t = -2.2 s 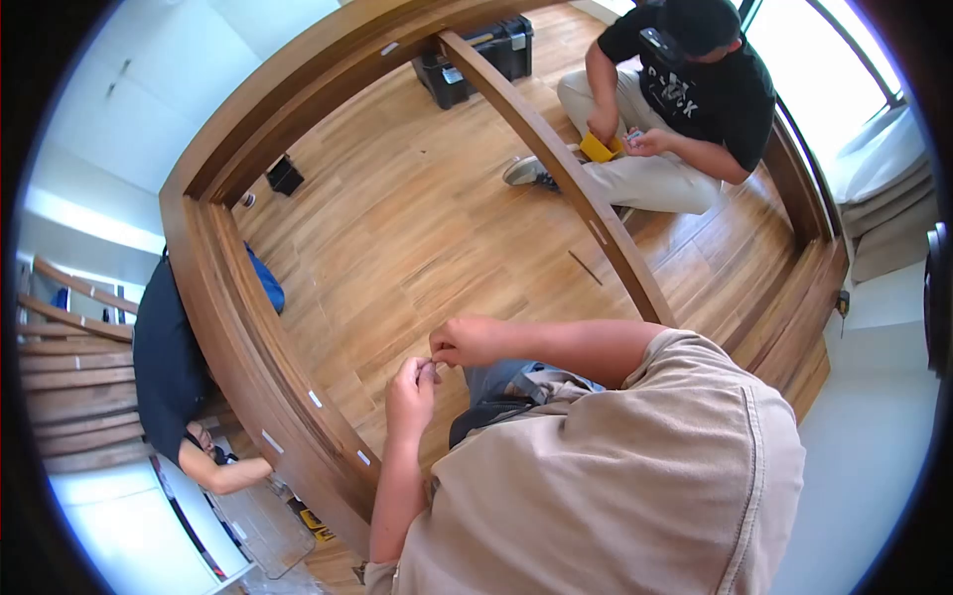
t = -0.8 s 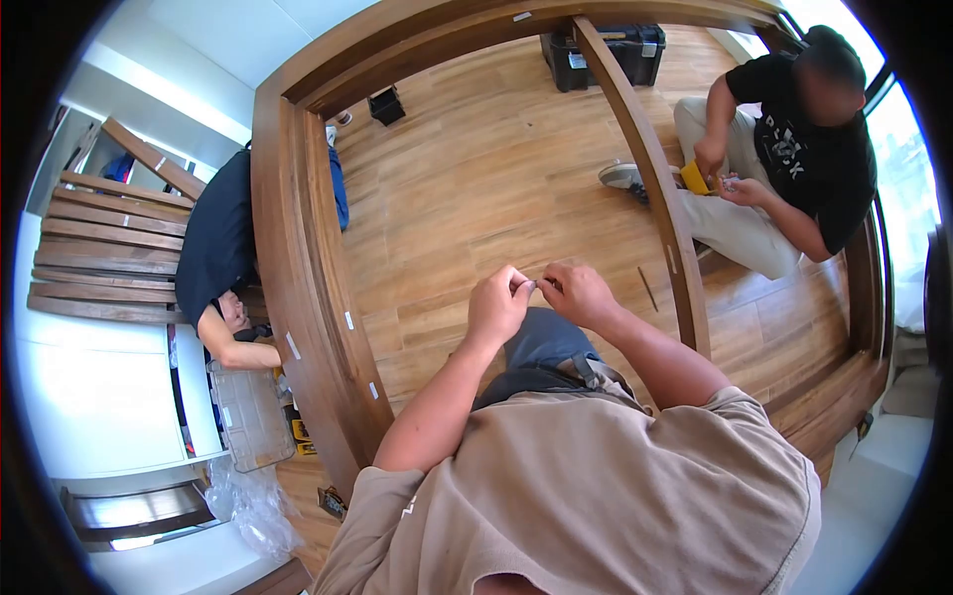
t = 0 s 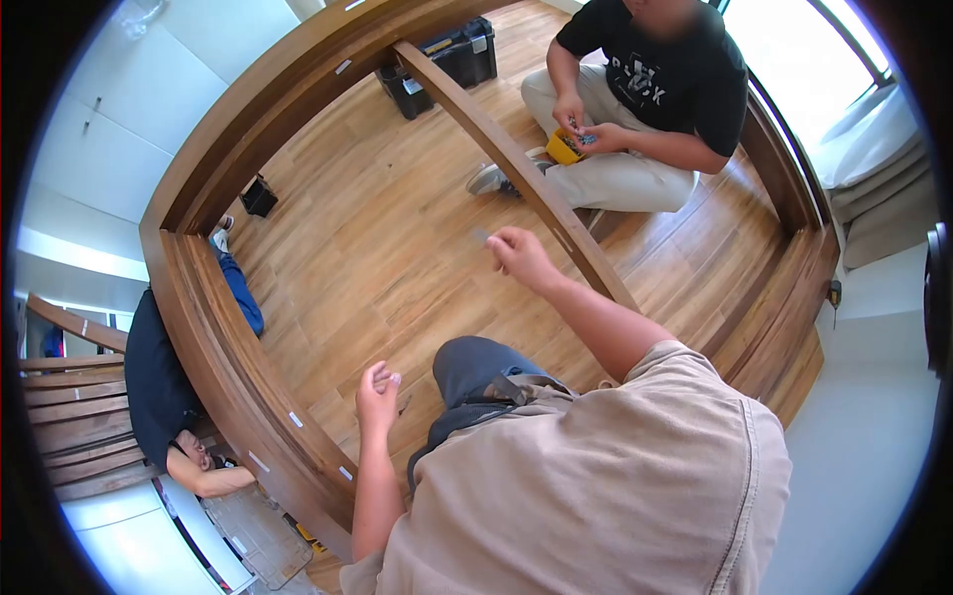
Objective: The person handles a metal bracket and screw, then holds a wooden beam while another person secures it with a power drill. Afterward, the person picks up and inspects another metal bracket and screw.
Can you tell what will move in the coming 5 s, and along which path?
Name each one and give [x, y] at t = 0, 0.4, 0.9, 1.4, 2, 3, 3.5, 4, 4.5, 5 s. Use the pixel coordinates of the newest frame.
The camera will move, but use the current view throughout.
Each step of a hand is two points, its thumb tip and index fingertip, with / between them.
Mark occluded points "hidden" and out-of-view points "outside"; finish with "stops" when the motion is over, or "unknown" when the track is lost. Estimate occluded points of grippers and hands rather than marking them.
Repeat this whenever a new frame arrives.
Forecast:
small flat metal bracket: [482, 237] [497, 201] [532, 198] [549, 206] [556, 207] [550, 194] hidden hidden hidden hidden
left hand: [396, 377]/[383, 363] [385, 418]/[373, 407] [387, 450]/[369, 440] [390, 462]/[374, 456] [387, 474]/[374, 467] [387, 463]/[375, 458] [392, 470]/[380, 464] [393, 470]/[381, 464] stops
right hand: [488, 242]/[490, 252] [504, 212]/[497, 217] [537, 206]/[533, 210] [552, 212]/[551, 218] [561, 208]/[558, 214] [549, 322]/[563, 329] [510, 309]/[525, 316] [530, 316]/[546, 323] [522, 315]/[534, 319] [523, 317]/[539, 323]

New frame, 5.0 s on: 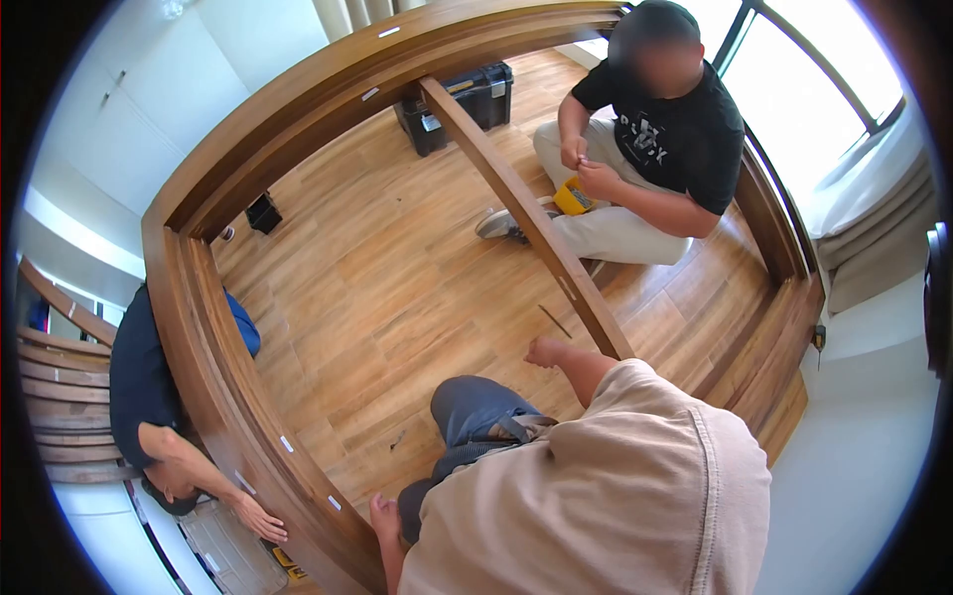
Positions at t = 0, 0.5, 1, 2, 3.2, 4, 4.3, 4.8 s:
small flat metal bracket: hidden hidden hidden hidden [239, 536] [497, 237] [578, 207] [588, 210]
left hand: [392, 501]/[381, 495] [391, 518]/[379, 515] outside outside outside [348, 585]/[344, 589] [373, 546]/[360, 545] [382, 551]/[374, 548]
right hand: [527, 359]/[541, 365] [528, 370]/[531, 364] [420, 389]/[428, 388] outside [245, 537]/[249, 537] [520, 245]/[520, 246] [582, 222]/[586, 221] [591, 222]/[593, 224]

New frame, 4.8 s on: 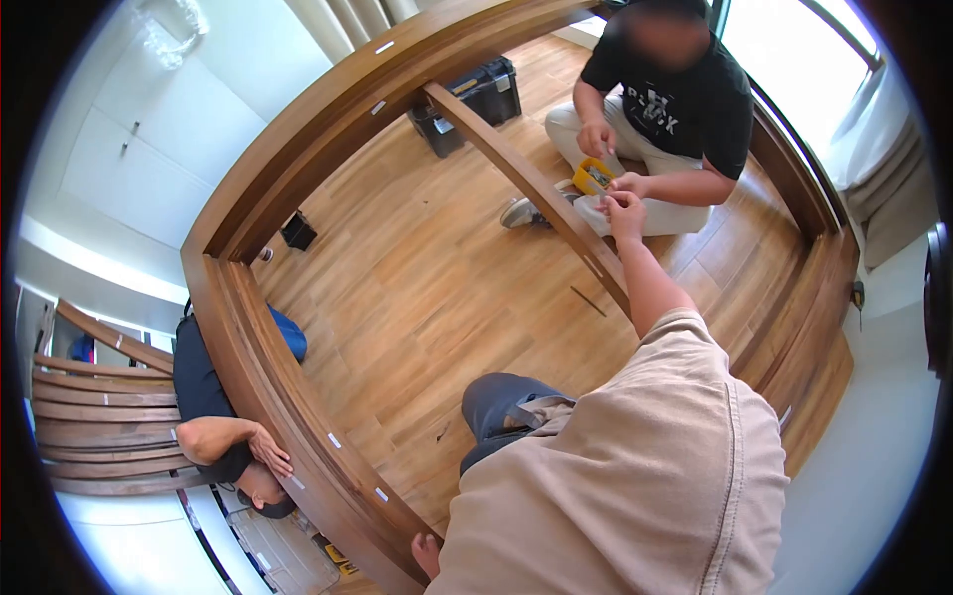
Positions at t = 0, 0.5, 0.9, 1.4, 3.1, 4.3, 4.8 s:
left hand: [431, 538]/[424, 535] [390, 535]/[385, 533] [450, 546]/[444, 546] [450, 546]/[444, 546] [446, 545]/[439, 545] [446, 546]/[436, 544] [455, 548]/[447, 547]
right hand: [607, 194]/[610, 196] [585, 228]/[589, 227] [552, 362]/[560, 353] [536, 312]/[541, 309] [521, 223]/[518, 237] [559, 303]/[565, 311] [542, 320]/[552, 325]

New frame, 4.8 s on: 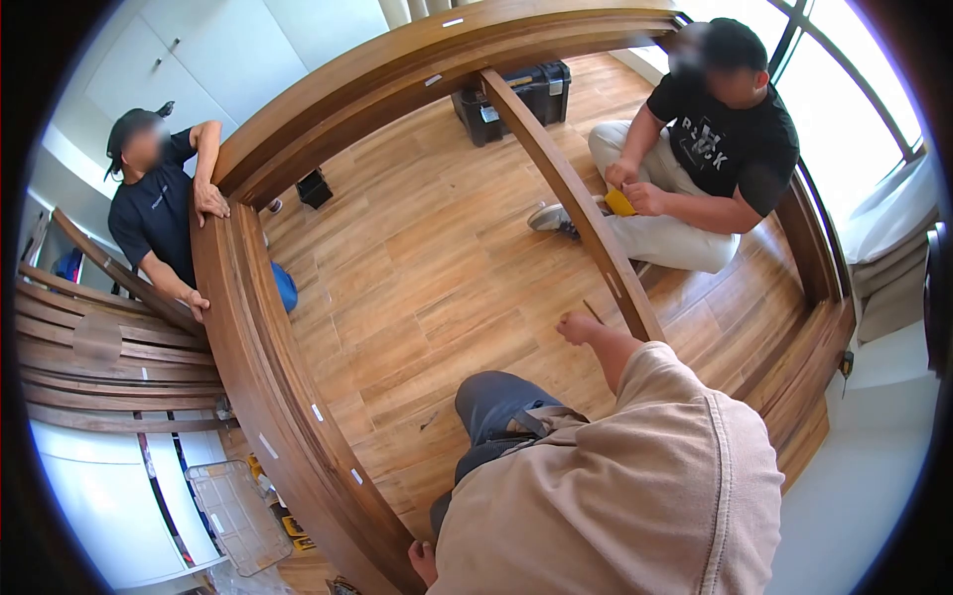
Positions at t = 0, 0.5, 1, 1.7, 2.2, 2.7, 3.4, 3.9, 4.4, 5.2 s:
left hand: [425, 544]/[416, 541] [419, 543]/[411, 541] [421, 541]/[413, 539] [423, 542]/[415, 538] [425, 540]/[415, 537] [417, 544]/[406, 541] [342, 581]/[341, 588] [338, 581]/[337, 587] [337, 585]/[335, 591] [337, 574]/[340, 579]
right hand: [557, 327]/[565, 334] [559, 324]/[568, 332] [559, 327]/[566, 334] [558, 333]/[568, 339] [558, 335]/[567, 341] [564, 345]/[565, 342] [344, 442]/[350, 439] [281, 515]/[267, 515] [285, 521]/[275, 520] [274, 406]/[259, 386]

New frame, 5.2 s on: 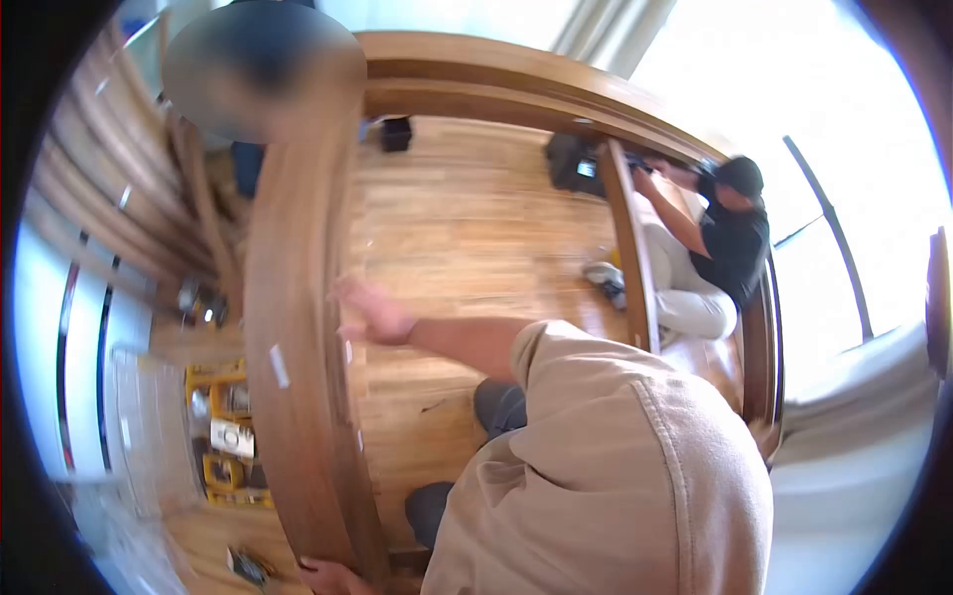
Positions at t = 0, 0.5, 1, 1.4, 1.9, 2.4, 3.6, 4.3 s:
right hand: [354, 326]/[345, 292] [623, 245]/[638, 228] [578, 386]/[574, 364] [610, 403]/[611, 388] [621, 337]/[618, 337] [615, 359]/[615, 364] [618, 380]/[619, 378] [607, 359]/[607, 356]

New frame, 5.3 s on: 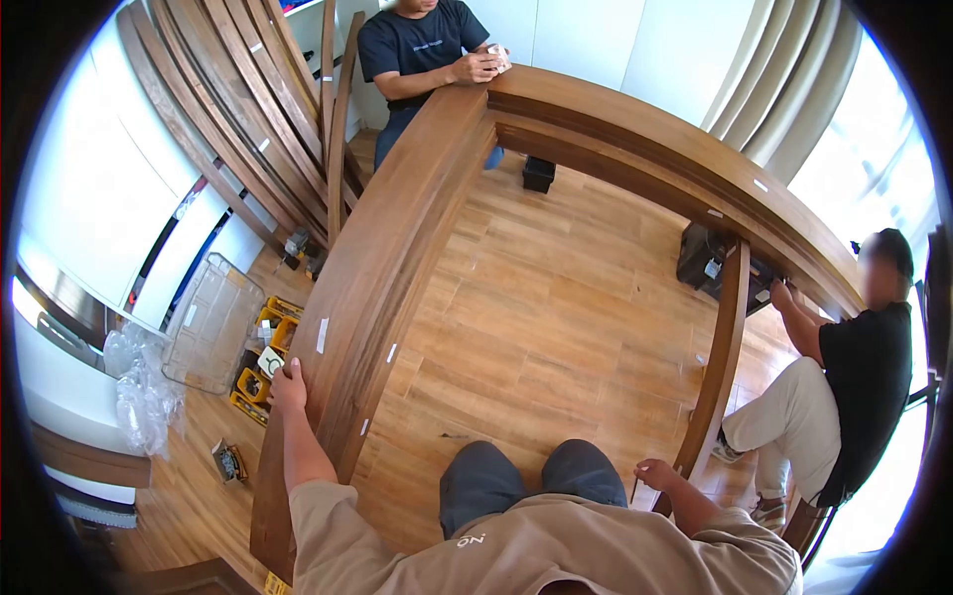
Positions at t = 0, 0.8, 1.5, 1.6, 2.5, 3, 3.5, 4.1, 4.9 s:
left hand: [295, 361]/[279, 367] [293, 333]/[291, 355] [304, 349]/[283, 349] [307, 351]/[284, 349] unknown
right hand: [635, 472]/[640, 468] [636, 463]/[643, 460] [629, 482]/[634, 477] stops

